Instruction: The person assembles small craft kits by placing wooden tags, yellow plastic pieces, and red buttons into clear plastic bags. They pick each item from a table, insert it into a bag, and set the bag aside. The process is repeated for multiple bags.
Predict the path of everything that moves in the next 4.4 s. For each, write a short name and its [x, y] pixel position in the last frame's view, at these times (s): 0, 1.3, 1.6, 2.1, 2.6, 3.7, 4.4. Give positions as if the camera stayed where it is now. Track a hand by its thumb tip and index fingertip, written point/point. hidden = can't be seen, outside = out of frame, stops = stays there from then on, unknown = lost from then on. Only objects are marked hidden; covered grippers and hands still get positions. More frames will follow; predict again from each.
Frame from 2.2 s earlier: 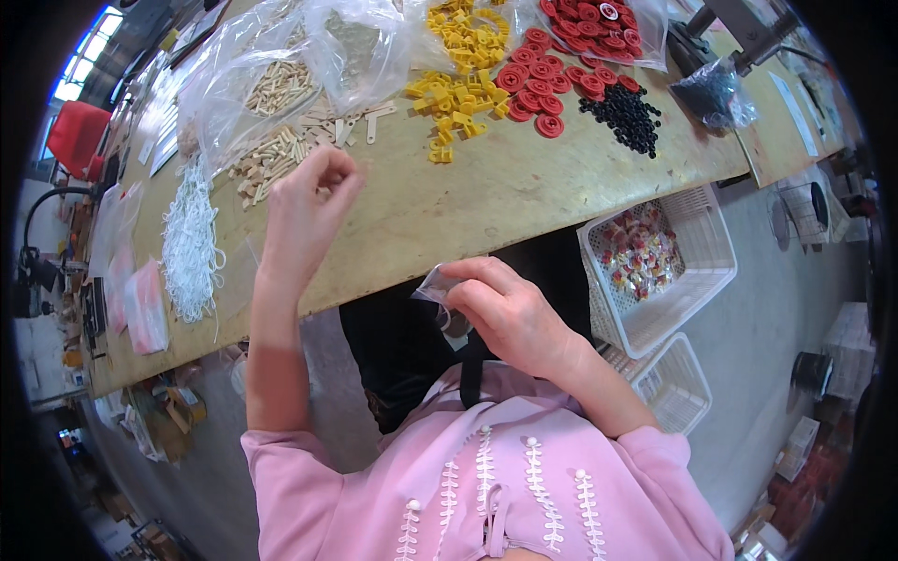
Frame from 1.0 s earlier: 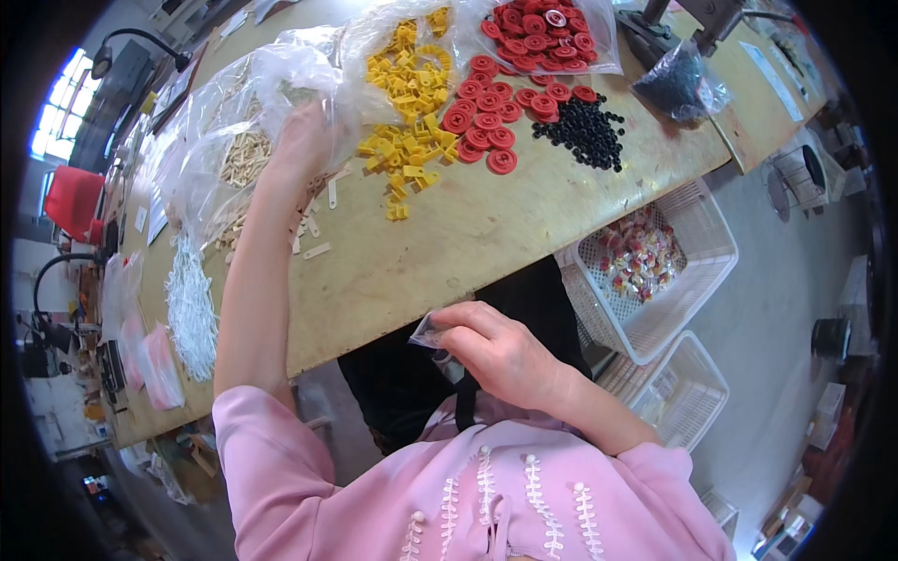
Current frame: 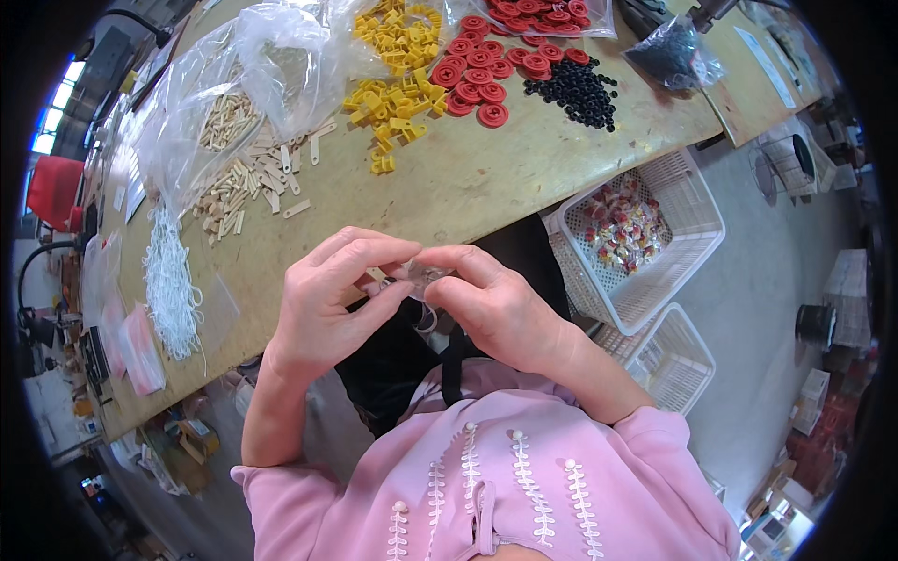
small clear zip bag: [424, 280] [423, 284] [427, 285] [434, 280] [432, 279] [464, 264] [471, 262]
yellow plastic bracket: [380, 163] [430, 276] [431, 280] [446, 279] [443, 280] hidden hidden
yellow plastic bracket: hidden hidden hidden [381, 132] [381, 199] hidden hidden
red round button: [492, 115] [492, 115] [492, 115] [492, 115] [492, 115] [494, 113] [460, 180]
red round button: hidden hidden hidden hidden hidden [493, 93] [445, 155]
left hand: [398, 287]/[413, 257] [406, 291]/[410, 266] [402, 249]/[404, 232] [386, 138]/[383, 119] [385, 213]/[381, 199] [494, 110]/[490, 85] [467, 192]/[442, 164]
right hand: [445, 306]/[433, 292] [450, 308]/[441, 294] [452, 311]/[441, 298] [459, 302]/[452, 292] [462, 301]/[453, 286] [487, 289]/[484, 276] [501, 287]/[497, 274]

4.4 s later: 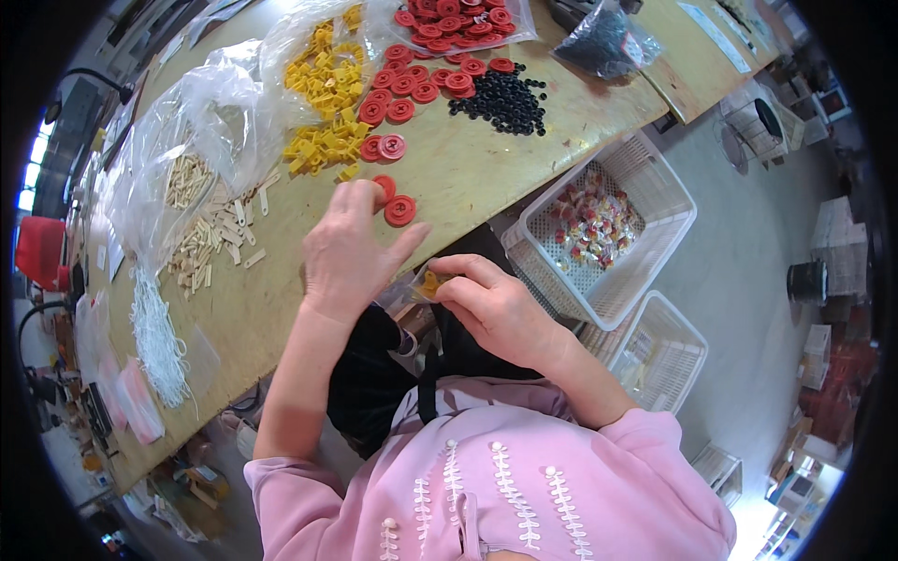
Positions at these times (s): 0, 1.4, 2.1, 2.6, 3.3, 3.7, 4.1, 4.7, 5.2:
small clear zip bag: [420, 288] [411, 292] [429, 279] [446, 272] [452, 274] [413, 305] [392, 341] [390, 340] [576, 230]
red round button: [400, 210] [420, 281] hidden hidden hidden hidden hidden hidden hidden
red round button: [393, 146] [393, 146] [406, 221] [453, 269] hidden hidden hidden hidden hidden
left hand: [408, 221]/[380, 198] [398, 248]/[391, 233] [389, 222]/[392, 209] [444, 181]/[446, 171] [429, 163]/[429, 151] [401, 311]/[398, 275] [371, 330]/[373, 331] [385, 346]/[377, 347] [235, 346]/[220, 345]
right hand: [453, 308]/[445, 296] [435, 305]/[428, 294] [453, 295]/[450, 284] [463, 291]/[459, 278] [473, 293]/[471, 283] [440, 323]/[431, 312] [407, 321]/[407, 305] [407, 334]/[398, 333] [588, 219]/[583, 210]

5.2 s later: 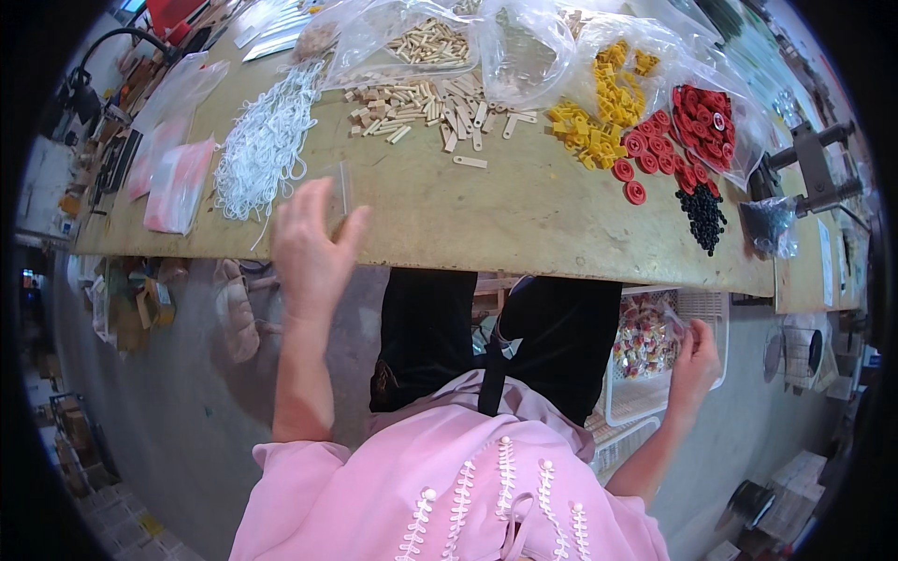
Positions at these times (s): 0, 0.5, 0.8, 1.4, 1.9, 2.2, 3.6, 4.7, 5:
small clear zip bag: [334, 192] [417, 247] [490, 302] [514, 312] [518, 326] [514, 321] [473, 332] [490, 323] [481, 320]
white string loop: hidden hidden hidden hidden hidden hidden [384, 201] [474, 322] [470, 314]
left hand: [357, 212]/[343, 200] [397, 257]/[395, 254] [469, 322]/[474, 323] [474, 321]/[484, 319] [498, 324]/[496, 323] [490, 308]/[498, 308] [371, 213]/[355, 187] [441, 345]/[461, 324] [447, 354]/[471, 323]
right hand: [687, 330]/[686, 321] [547, 317]/[543, 309] [514, 317]/[503, 322] [516, 329]/[510, 337] [506, 315]/[511, 333] [502, 327]/[508, 343] [504, 353]/[494, 339] [492, 349]/[485, 335] [489, 348]/[483, 332]

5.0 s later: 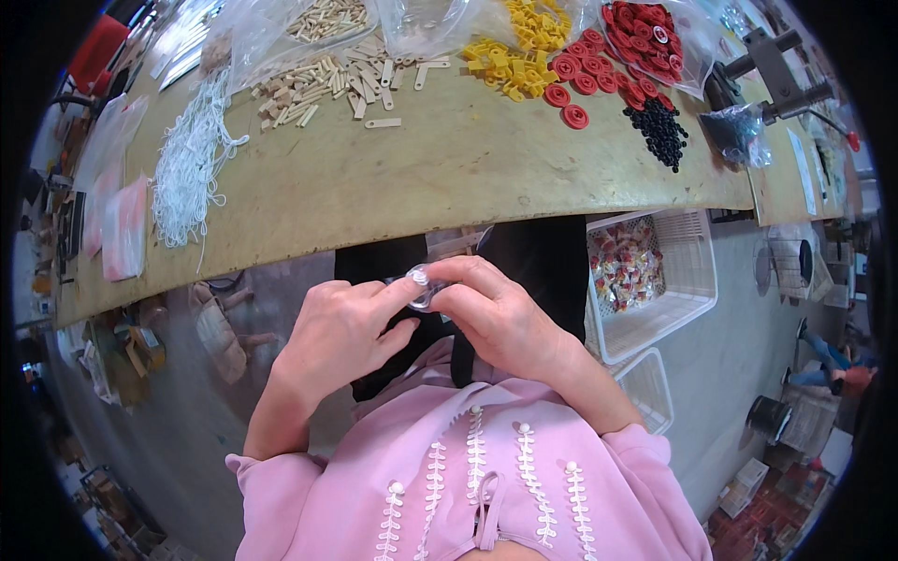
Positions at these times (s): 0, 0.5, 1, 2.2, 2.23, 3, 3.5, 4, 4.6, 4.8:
small clear zip bag: [422, 288] [413, 289] [438, 297] [416, 264] [420, 265] [428, 267] [425, 271] [431, 269] [449, 258] [454, 256]
left hand: [406, 328]/[422, 291] [415, 331]/[406, 307] [402, 293]/[401, 281] [395, 261]/[391, 242] [404, 269]/[402, 251] [401, 268]/[418, 258] [272, 148]/[265, 149] [409, 256]/[406, 250] [356, 116]/[340, 119] [354, 124]/[345, 126]
right hand: [448, 314]/[436, 299] [443, 318]/[431, 301] [462, 310]/[449, 293] [445, 293]/[432, 274] [445, 295]/[430, 274] [448, 298]/[432, 278] [454, 296]/[440, 284] [440, 297]/[430, 276] [465, 287]/[460, 272] [471, 284]/[465, 269]

